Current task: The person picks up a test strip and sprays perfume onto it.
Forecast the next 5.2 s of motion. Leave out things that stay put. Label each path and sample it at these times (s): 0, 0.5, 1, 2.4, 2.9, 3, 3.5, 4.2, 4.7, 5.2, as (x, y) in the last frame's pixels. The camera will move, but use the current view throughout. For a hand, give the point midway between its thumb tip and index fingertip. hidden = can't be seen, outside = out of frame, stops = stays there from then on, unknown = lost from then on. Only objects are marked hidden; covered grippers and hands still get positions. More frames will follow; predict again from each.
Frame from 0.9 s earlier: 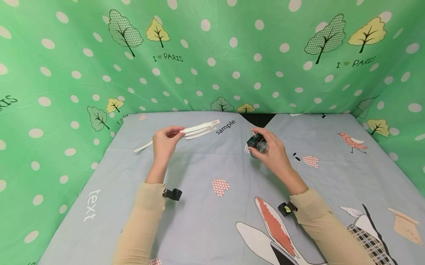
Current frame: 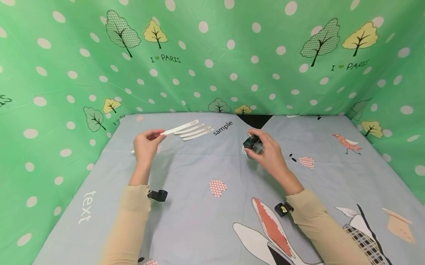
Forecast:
white paper test strip: (180, 128) (172, 129) (167, 131) (155, 139) (154, 142) (154, 142) (154, 143) (154, 144) (158, 142) (158, 142)
left hand: (160, 132) (152, 133) (146, 137) (137, 147) (135, 150) (135, 151) (135, 152) (134, 153) (131, 150) (134, 142)

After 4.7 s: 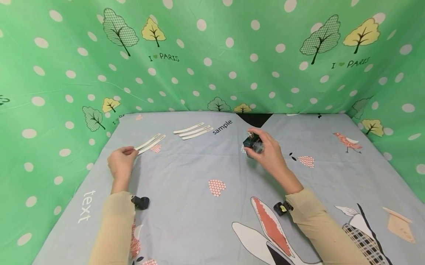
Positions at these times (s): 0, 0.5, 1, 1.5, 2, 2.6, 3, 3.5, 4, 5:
left hand: (130, 150) (133, 142) (141, 139) (147, 137) (153, 135) (161, 134) (166, 133) (172, 134) (178, 135) (182, 138)

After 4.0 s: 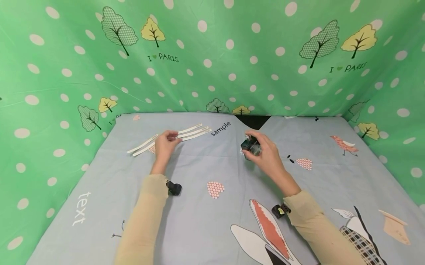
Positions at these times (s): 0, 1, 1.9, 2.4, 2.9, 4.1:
white paper test strip: (196, 135) (196, 135) (195, 134) (196, 133) (199, 131) (212, 129)
left hand: (176, 136) (180, 139) (179, 138) (179, 135) (180, 134) (193, 136)

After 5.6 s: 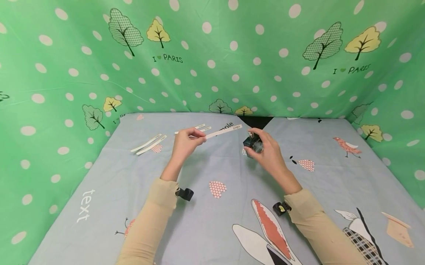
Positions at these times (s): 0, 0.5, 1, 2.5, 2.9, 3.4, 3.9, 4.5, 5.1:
white paper test strip: (222, 132) (220, 130) (220, 132) (209, 132) (203, 132) (194, 134) (186, 136) (175, 142) (165, 144)
left hand: (202, 138) (200, 136) (199, 136) (189, 137) (184, 139) (175, 140) (167, 144) (157, 148) (147, 153)

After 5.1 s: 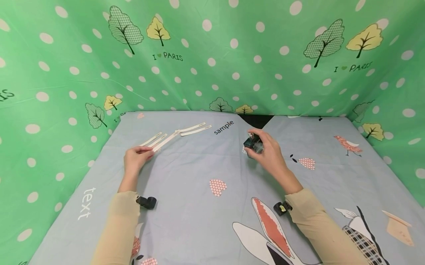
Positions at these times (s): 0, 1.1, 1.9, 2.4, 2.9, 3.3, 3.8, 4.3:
left hand: (148, 151) (140, 156) (136, 151) (139, 147) (144, 144) (151, 142) (161, 140) (168, 137)

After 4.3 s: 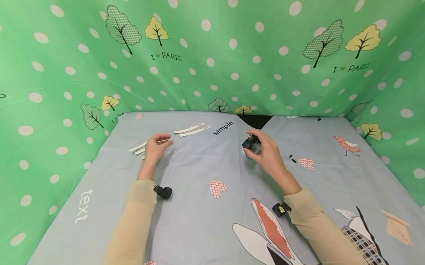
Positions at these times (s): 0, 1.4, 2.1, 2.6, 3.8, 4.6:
left hand: (167, 138) (178, 136) (178, 136) (178, 136) (178, 134) (178, 132)

